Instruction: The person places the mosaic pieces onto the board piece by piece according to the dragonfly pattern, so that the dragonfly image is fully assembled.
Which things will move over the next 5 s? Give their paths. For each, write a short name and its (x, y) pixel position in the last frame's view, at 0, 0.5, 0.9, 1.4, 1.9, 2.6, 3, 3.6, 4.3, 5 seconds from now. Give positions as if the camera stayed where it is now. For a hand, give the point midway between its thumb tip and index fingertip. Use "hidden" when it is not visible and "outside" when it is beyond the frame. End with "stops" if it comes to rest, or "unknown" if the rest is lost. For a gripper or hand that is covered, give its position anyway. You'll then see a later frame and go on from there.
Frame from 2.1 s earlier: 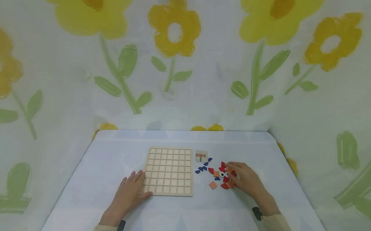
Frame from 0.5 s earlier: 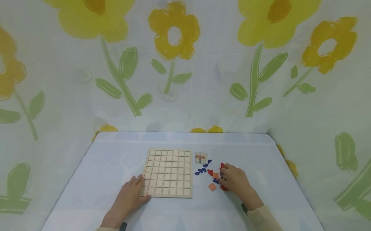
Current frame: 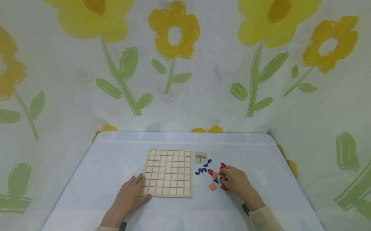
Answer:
white eye tile: (221, 177) (221, 176) (221, 177) (221, 177) (221, 177) (221, 177) (214, 170) (184, 157) (166, 150) (165, 156)
right hand: (218, 180) (218, 180) (218, 180) (218, 180) (219, 180) (219, 180) (210, 173) (182, 159) (164, 151) (161, 157)

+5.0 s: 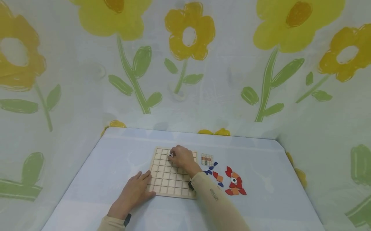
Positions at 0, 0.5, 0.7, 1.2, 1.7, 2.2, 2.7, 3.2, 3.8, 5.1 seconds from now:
right hand: (168, 156) (167, 157) (167, 157) (166, 157) (168, 152) (178, 156) (198, 156) (219, 161) (233, 179) (228, 183)

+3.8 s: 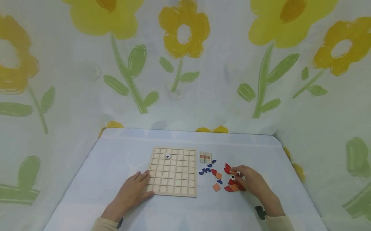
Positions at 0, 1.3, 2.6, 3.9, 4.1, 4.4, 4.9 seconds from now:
white eye tile: (232, 177) (230, 177) (227, 178) (223, 167) (223, 164) (221, 160) (216, 157)
right hand: (232, 176) (227, 180) (226, 182) (222, 170) (221, 167) (220, 164) (214, 160)

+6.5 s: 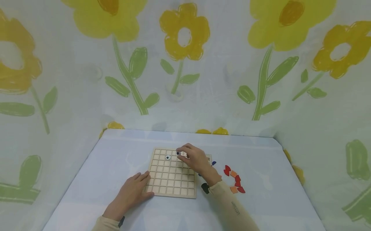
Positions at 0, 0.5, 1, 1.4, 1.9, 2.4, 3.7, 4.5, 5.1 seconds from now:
right hand: (176, 155) (173, 157) (171, 158) (171, 158) (171, 158) (174, 155) (219, 154) (227, 173) (223, 174)

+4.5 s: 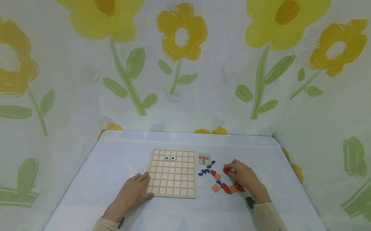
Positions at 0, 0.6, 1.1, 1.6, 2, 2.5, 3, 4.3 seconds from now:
red quarter-circle tile: (226, 171) (223, 174) (224, 174) (225, 174) (225, 175) (219, 168) (197, 161) (167, 161)
right hand: (226, 173) (222, 174) (223, 177) (224, 178) (224, 179) (217, 171) (195, 163) (165, 164)

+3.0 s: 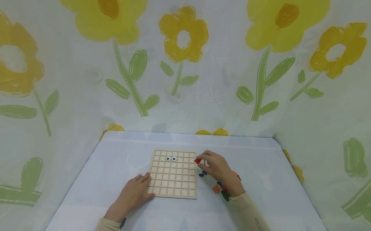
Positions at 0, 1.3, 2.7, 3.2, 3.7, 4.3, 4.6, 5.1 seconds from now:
red quarter-circle tile: (198, 161) (168, 162) stops
right hand: (196, 164) (166, 164) (165, 167) (165, 166) (170, 164) (194, 167) (207, 173) (212, 177)

